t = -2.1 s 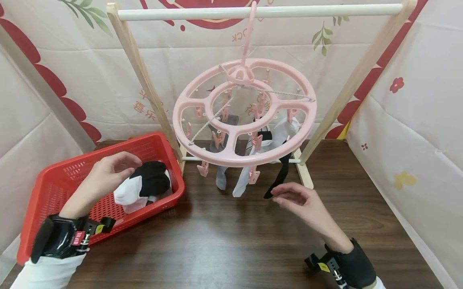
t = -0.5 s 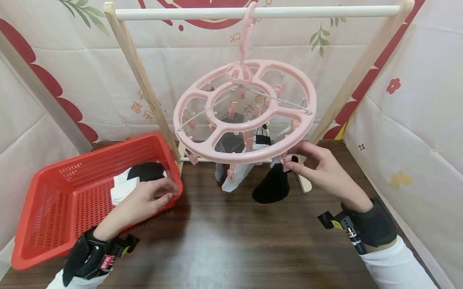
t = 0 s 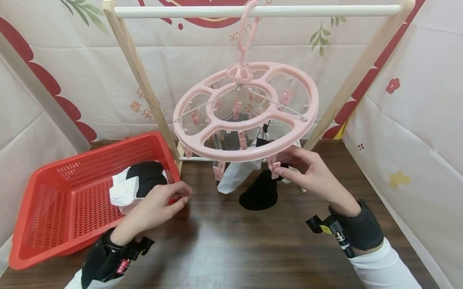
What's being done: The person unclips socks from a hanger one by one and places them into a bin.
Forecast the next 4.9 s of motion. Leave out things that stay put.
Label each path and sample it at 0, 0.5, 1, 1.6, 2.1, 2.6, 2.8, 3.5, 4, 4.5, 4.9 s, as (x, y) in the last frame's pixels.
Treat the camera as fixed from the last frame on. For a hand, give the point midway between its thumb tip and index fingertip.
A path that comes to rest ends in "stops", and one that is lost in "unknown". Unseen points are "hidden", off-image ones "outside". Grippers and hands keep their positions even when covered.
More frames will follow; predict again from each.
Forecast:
black sock: (260, 192) (249, 197) (245, 199) (243, 202) (232, 211) (226, 210) (224, 207) (203, 191) (184, 181) (163, 172) (152, 166)
left hand: (197, 198) (233, 196) (252, 199) (249, 204) (238, 213) (230, 212) (228, 210) (208, 193) (187, 181) (170, 163) (158, 153)
right hand: (282, 164) (270, 164) (264, 166) (264, 166) (265, 163) (265, 162) (267, 162) (269, 165) (272, 177) (284, 184) (296, 181)

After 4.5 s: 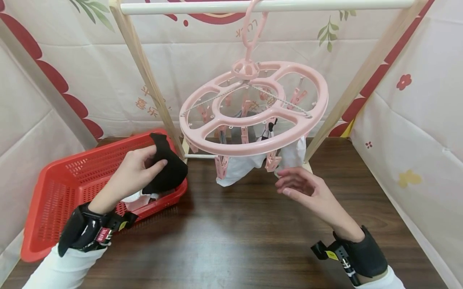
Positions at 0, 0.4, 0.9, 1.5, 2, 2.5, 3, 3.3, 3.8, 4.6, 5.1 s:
pink round clip hanger: (252, 106) (252, 106) (252, 106) (252, 106) (252, 106) (251, 106) (249, 106) (250, 107) (248, 107) (241, 107) (239, 107)
black sock: (168, 169) (157, 163) (150, 168) (162, 181) stops
white sock: (294, 153) (294, 153) (294, 153) (294, 153) (294, 153) (294, 153) (284, 161) (289, 165) (287, 170) (276, 179) (265, 184)
left hand: (175, 160) (163, 151) (149, 148) (156, 152) (165, 156) (171, 158) (176, 162) (182, 167) (197, 177) (220, 191) (241, 192)
right hand: (290, 182) (302, 180) (310, 177) (329, 150) (323, 121) (312, 114) (313, 118) (310, 126) (308, 133) (294, 147) (285, 150)

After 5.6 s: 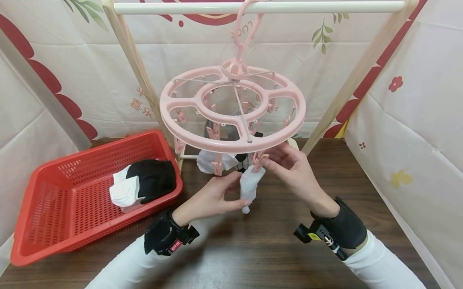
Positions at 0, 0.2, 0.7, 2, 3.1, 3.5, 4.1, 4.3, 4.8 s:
pink round clip hanger: (233, 107) (234, 106) (237, 106) (240, 106) stops
white sock: (250, 185) (249, 188) (248, 194) (235, 205) (182, 186) (167, 181) (149, 178) (145, 176) (140, 175)
left hand: (256, 192) (256, 191) (251, 191) (238, 201) (194, 169) (174, 162) (154, 156) (149, 154) (141, 148)
right hand: (269, 153) (265, 154) (261, 156) (277, 153) (285, 151) (285, 150) (287, 150) (288, 150) (293, 150)

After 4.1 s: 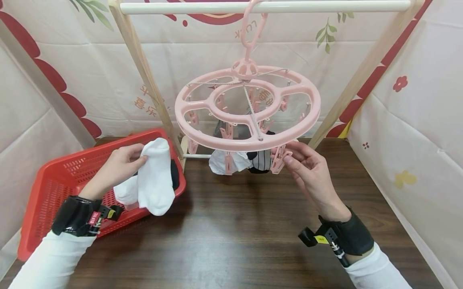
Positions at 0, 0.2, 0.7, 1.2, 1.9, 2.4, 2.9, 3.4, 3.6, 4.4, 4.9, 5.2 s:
white sock: (156, 177) (152, 175) (147, 174) stops
white sock: (227, 162) (227, 162) (227, 162) (227, 162) (227, 162) (227, 162) (227, 162) (222, 173) (224, 174) (234, 184) (236, 189) (235, 197)
left hand: (158, 155) (153, 154) (144, 147) (155, 156) (172, 167) (189, 176) (195, 180) (215, 180) (226, 177) (238, 183) (239, 190) (236, 198)
right hand: (292, 150) (293, 150) (297, 150) (295, 156) (271, 155) (252, 139) (246, 140) (248, 141) (247, 141) (248, 143) (249, 144) (254, 142)

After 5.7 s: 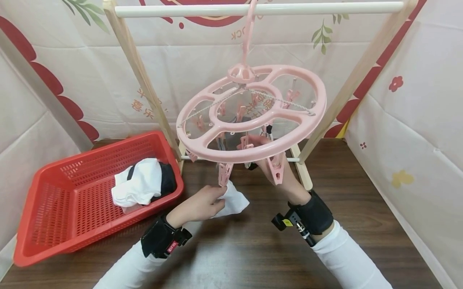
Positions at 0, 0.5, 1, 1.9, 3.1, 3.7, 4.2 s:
white sock: (231, 201) (231, 199) (227, 196) (190, 174) (148, 175) (139, 182) (139, 182)
left hand: (233, 201) (231, 199) (228, 196) (192, 175) (151, 161) (140, 163) (165, 170)
right hand: (253, 146) (253, 159) (254, 174) (255, 185) (259, 191) (265, 193) (274, 180)

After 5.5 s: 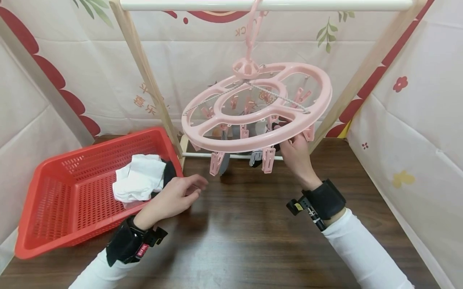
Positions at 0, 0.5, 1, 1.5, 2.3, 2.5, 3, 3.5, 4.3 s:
black and white striped sock: (258, 155) (258, 155) (260, 155) (259, 157) (257, 162) (257, 163) (251, 166) (240, 170) (224, 183)
left hand: (210, 189) (228, 200) (246, 179) (260, 146) (265, 148) (264, 153) (259, 162) (249, 168) (231, 180)
right hand: (285, 123) (269, 119) (270, 118) (274, 115) (274, 118) (276, 119) (284, 117) (289, 115) (284, 157)

